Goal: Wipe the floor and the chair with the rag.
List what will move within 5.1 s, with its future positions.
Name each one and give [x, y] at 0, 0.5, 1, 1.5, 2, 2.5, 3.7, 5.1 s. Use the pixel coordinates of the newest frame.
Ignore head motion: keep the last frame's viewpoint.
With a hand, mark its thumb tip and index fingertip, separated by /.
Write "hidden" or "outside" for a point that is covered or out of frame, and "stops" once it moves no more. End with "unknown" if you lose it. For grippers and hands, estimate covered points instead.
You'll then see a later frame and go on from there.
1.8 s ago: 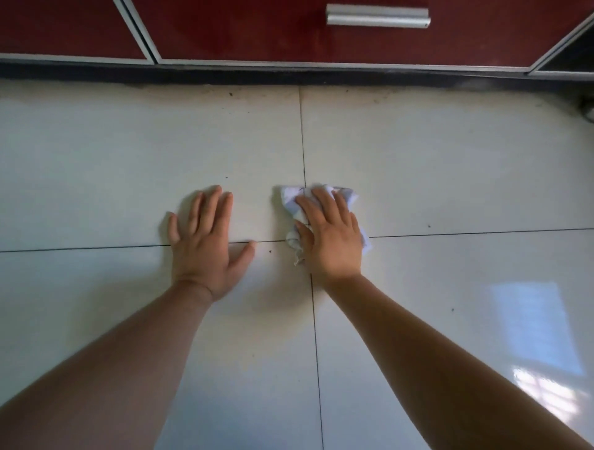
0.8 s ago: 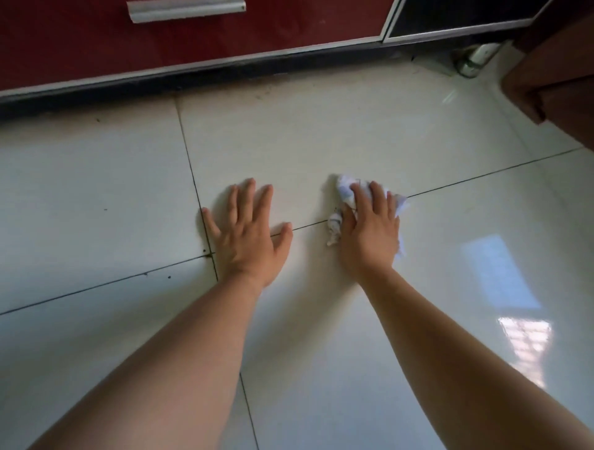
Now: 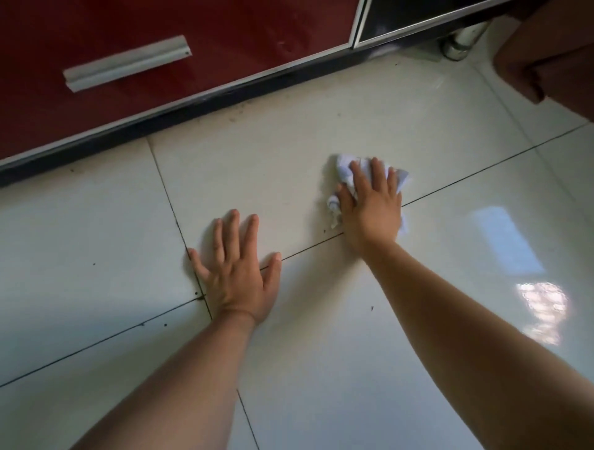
white and lavender patterned rag: [367, 188] [354, 227] [371, 174] [315, 273] [174, 314] [148, 232] [113, 299] [114, 299]
left hand: [274, 254]/[251, 218] [275, 253]/[252, 218] [276, 255]/[254, 218] [184, 324]/[146, 282] [159, 417]/[77, 336] [158, 417]/[86, 334] outside outside
right hand: [343, 185]/[351, 165] [329, 239]/[328, 217] [345, 170]/[350, 151] [291, 285]/[299, 262] [153, 345]/[150, 313] [121, 250]/[122, 217] [85, 324]/[94, 280] [88, 328]/[90, 294]

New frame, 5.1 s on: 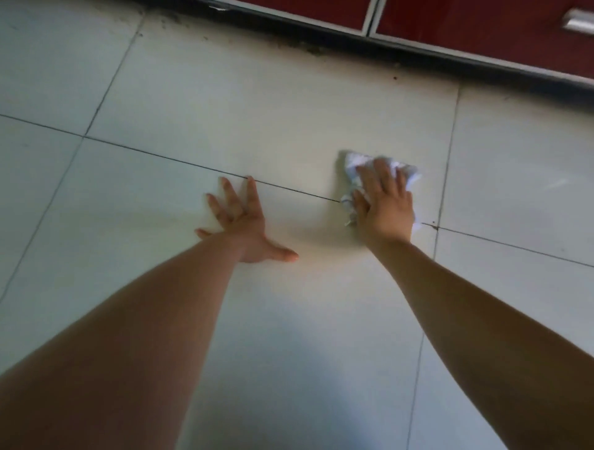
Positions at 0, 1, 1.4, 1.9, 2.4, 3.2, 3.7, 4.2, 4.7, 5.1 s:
white and lavender patterned rag: [379, 183] [487, 329] [365, 344] [496, 388] [475, 389] [277, 306] [250, 348] [284, 303] [327, 351] outside
left hand: [299, 262]/[251, 180] [342, 303]/[334, 237] [315, 318]/[315, 260] [332, 341]/[319, 276] [331, 342]/[318, 277] [205, 380]/[201, 327] [194, 373]/[186, 309] [196, 372]/[187, 313] [201, 368]/[184, 313] outside/[286, 345]
right hand: [353, 189]/[356, 168] [469, 329]/[469, 299] [344, 370]/[341, 332] [480, 396]/[474, 356] [437, 398]/[456, 350] [267, 329]/[263, 294] [241, 392]/[232, 346] [260, 337]/[269, 292] [319, 378]/[315, 342] outside

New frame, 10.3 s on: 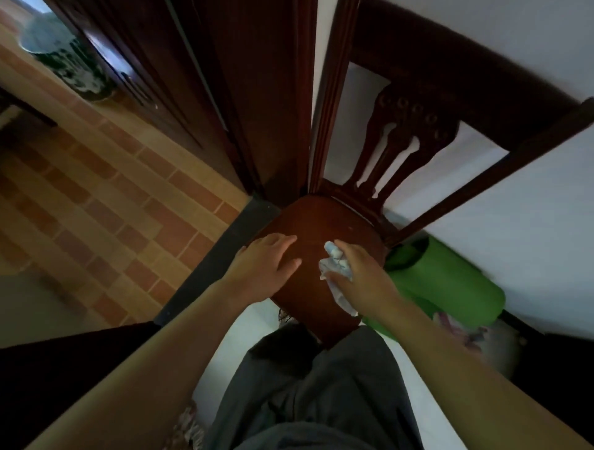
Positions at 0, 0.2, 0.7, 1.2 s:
white and lavender patterned rag: [337, 272] [329, 249] [318, 232] [325, 232]
left hand: [301, 257]/[295, 232] [304, 239]/[300, 219] [307, 237]/[305, 223] [314, 241]/[313, 223]
right hand: [324, 270]/[328, 247] [318, 248]/[317, 236] [311, 232]/[315, 216] [315, 244]/[325, 227]

